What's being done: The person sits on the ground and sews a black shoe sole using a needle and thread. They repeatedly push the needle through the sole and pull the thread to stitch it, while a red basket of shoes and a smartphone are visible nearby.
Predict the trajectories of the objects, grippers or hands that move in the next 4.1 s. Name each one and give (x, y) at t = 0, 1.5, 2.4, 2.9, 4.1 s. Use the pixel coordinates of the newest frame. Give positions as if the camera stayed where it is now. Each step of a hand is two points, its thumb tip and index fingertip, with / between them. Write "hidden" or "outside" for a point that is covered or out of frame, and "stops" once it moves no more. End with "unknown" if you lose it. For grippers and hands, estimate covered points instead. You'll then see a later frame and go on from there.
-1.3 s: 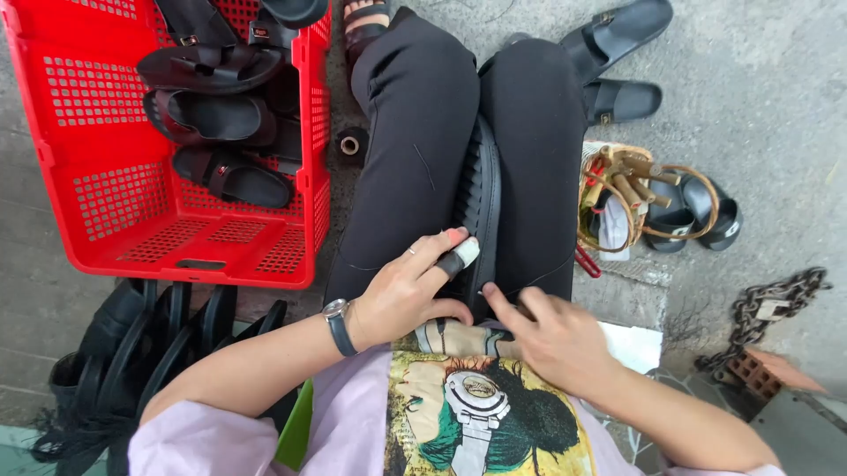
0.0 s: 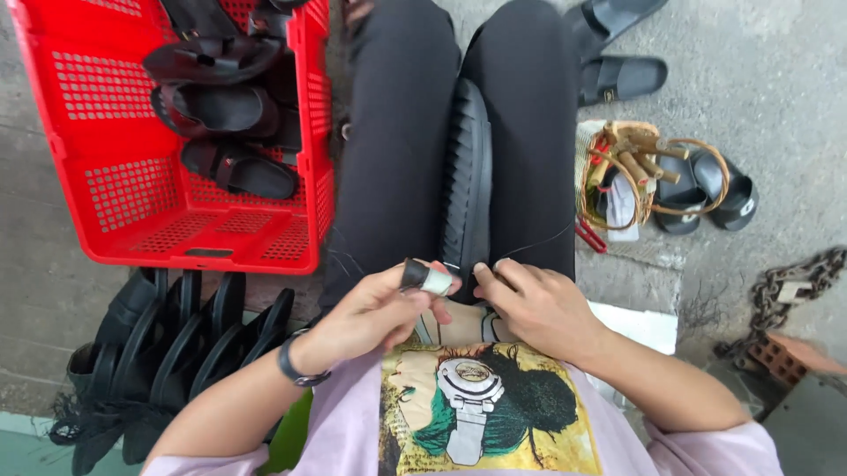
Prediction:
wooden-handled stitching awl: (503, 280) (532, 323) (514, 283) (509, 276) (516, 282)
thin black thread: (523, 249) (485, 297) (510, 276) hidden (427, 269)
left hand: (418, 295)/(445, 279) (451, 273)/(434, 303) (465, 292)/(451, 222) (474, 294)/(443, 245) (445, 286)/(437, 260)
right hand: (493, 286)/(477, 266) (514, 322)/(500, 315) (518, 295)/(483, 259) (509, 290)/(483, 264) (498, 291)/(485, 271)

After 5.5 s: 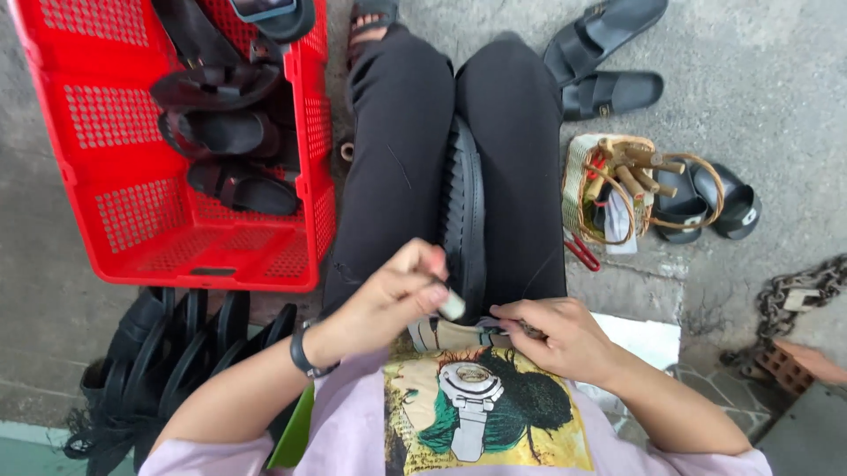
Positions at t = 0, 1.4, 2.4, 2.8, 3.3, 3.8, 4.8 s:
black sandal with ridged sole: (462, 216) (458, 223) (460, 215) (465, 216) (467, 224) (467, 224) (454, 235)
wooden-handled stitching awl: (529, 331) (494, 286) (516, 294) (623, 289) (527, 321) (524, 284) (489, 283)
thin black thread: (476, 315) (433, 276) (463, 284) (521, 258) (465, 256) hidden hidden
left hand: (443, 291)/(431, 315) (455, 299)/(427, 281) (470, 314)/(453, 320) (465, 307)/(426, 265) (453, 181)/(457, 224) (460, 280)/(449, 223) (460, 312)/(441, 253)
right hand: (508, 323)/(493, 314) (480, 296)/(481, 275) (521, 301)/(505, 287) (605, 279)/(582, 272) (498, 311)/(484, 305) (521, 291)/(482, 266) (484, 296)/(470, 282)

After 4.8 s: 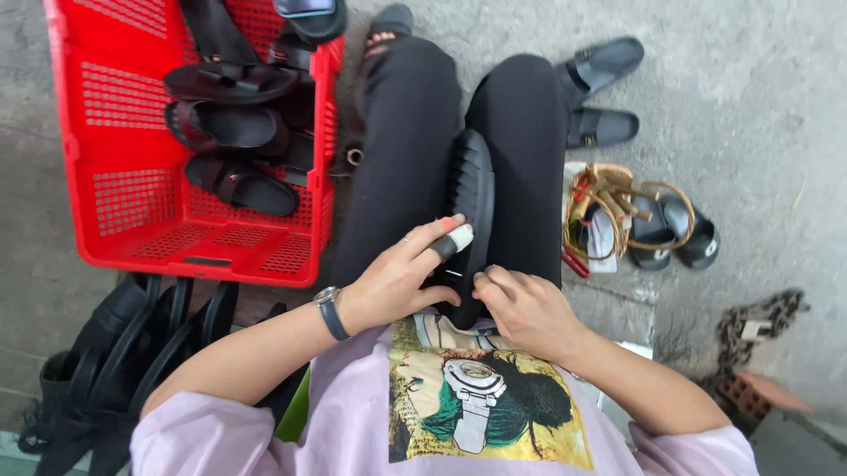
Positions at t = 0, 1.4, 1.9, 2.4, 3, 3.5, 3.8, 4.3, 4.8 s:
wooden-handled stitching awl: (492, 280) (520, 303) (530, 312) (533, 306) (576, 300) (557, 308) (564, 297) (532, 284) (531, 282)
thin black thread: hidden (482, 292) (454, 288) (465, 232) hidden hidden hidden hidden hidden
left hand: (468, 304)/(453, 247) (476, 307)/(464, 309) (462, 303)/(436, 310) (453, 148)/(454, 196) (504, 363)/(531, 290) (502, 358)/(529, 321) (506, 335)/(516, 284) (482, 291)/(477, 213) (476, 284)/(480, 209)
right hand: (487, 293)/(475, 278) (523, 310)/(512, 297) (508, 321)/(506, 276) (510, 299)/(497, 295) (535, 303)/(535, 273) (515, 296)/(511, 275) (528, 310)/(566, 250) (522, 291)/(497, 265) (528, 293)/(489, 262)

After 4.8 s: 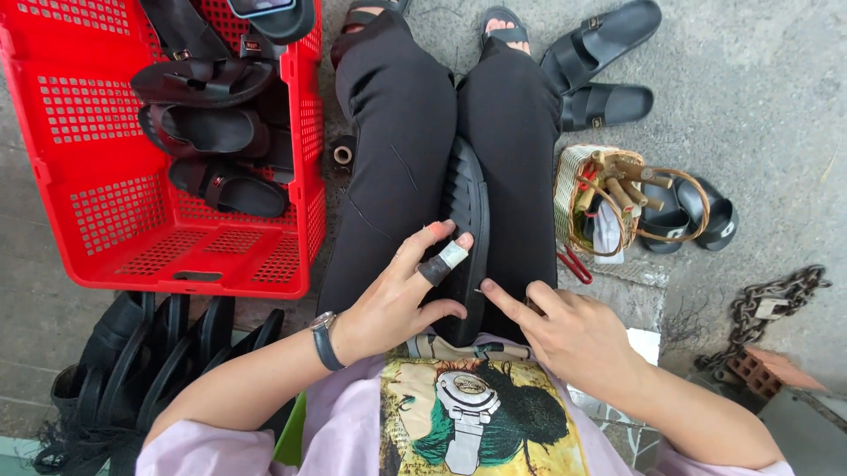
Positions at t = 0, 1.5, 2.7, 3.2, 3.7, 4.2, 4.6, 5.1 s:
black sandal with ridged sole: (464, 238) (455, 241) (465, 261) (465, 261) (456, 258) (473, 267) stops
wooden-handled stitching awl: (529, 303) (580, 308) (524, 333) (523, 294) (515, 304) (513, 294) (509, 292) (505, 294)
thin black thread: hidden (509, 290) (455, 260) (525, 234) (525, 234) hidden hidden hidden
left hand: (469, 309)/(469, 234) (467, 312)/(471, 285) (447, 180)/(478, 206) (426, 259)/(438, 217) (465, 318)/(459, 239) (470, 328)/(478, 259) (464, 332)/(475, 263) (464, 330)/(470, 259)
right hand: (526, 314)/(483, 282) (581, 317)/(546, 277) (499, 328)/(487, 317) (518, 301)/(482, 279) (512, 312)/(480, 283) (510, 299)/(505, 286) stops

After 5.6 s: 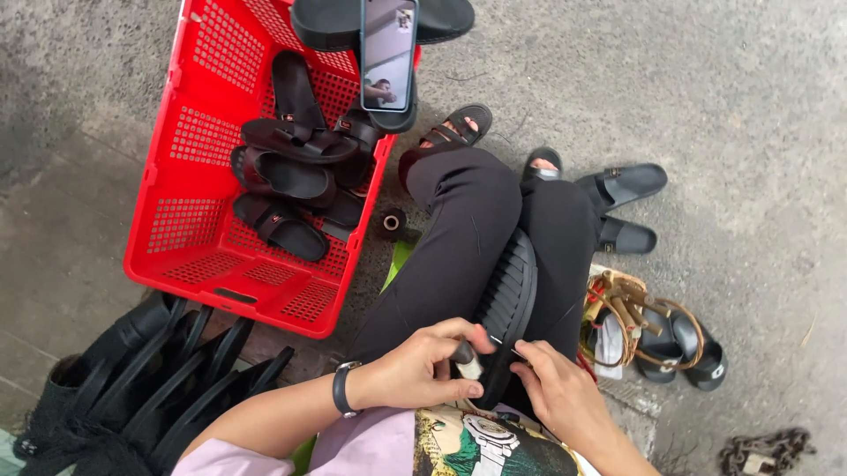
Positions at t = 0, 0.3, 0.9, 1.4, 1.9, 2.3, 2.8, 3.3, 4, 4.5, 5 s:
black sandal with ridged sole: (507, 317) (505, 312) (504, 311) (502, 313) (526, 303) (526, 303) (517, 299) (516, 303) (555, 340) stops
wooden-handled stitching awl: (524, 357) (527, 355) (580, 382) (704, 376) (565, 398) (557, 381) (560, 343) (534, 341) (574, 366) stops
thin black thread: (484, 346) (481, 334) (532, 359) (557, 356) (532, 361) (496, 301) hidden hidden hidden hidden hidden
left hand: (475, 394)/(465, 378) (479, 344)/(484, 331) (507, 365)/(529, 344) (502, 380)/(494, 376) (508, 333)/(523, 348) (486, 232)/(512, 263) (505, 341)/(520, 273) (505, 353)/(520, 282) (641, 154)/(631, 133) (547, 127)/(668, 122) (556, 244)/(660, 246)
right hand: (519, 372)/(521, 342) (513, 361)/(524, 333) (577, 400)/(548, 358) (693, 353)/(702, 340) (541, 385)/(533, 383) (534, 363)/(519, 356) (553, 347)/(520, 319) (526, 346)/(508, 326) (623, 267)/(644, 220) (535, 351)/(554, 301) outside

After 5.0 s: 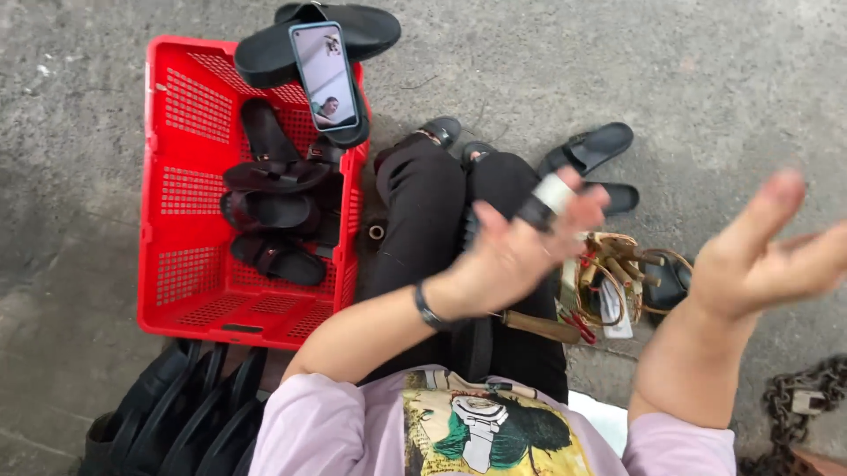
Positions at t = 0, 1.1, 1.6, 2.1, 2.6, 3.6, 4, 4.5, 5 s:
black sandal with ridged sole: (472, 324) (472, 324) (465, 285) (468, 286) (474, 289) (461, 287) stops
wooden-handled stitching awl: (529, 324) (491, 307) (522, 312) (512, 310) (489, 307) (512, 318) (657, 285) (513, 315) (661, 283)
thin black thread: hidden (444, 298) (442, 302) (446, 301) (444, 296) (466, 306) (513, 291) (468, 302) (495, 279)
left hand: (479, 203)/(580, 185) (444, 309)/(446, 293) (440, 302)/(441, 292) (443, 311)/(442, 283) (443, 309)/(438, 281) (448, 329)/(446, 325) (446, 327)/(444, 325) (453, 320)/(442, 325) (439, 308)/(416, 282)
right hand: (790, 209)/(777, 211) (481, 316)/(472, 293) (522, 317)/(488, 293) (509, 319)/(473, 290) (480, 314)/(470, 292) (519, 321)/(509, 300) (617, 292)/(614, 267) (513, 319)/(501, 300) (617, 267)/(628, 268)

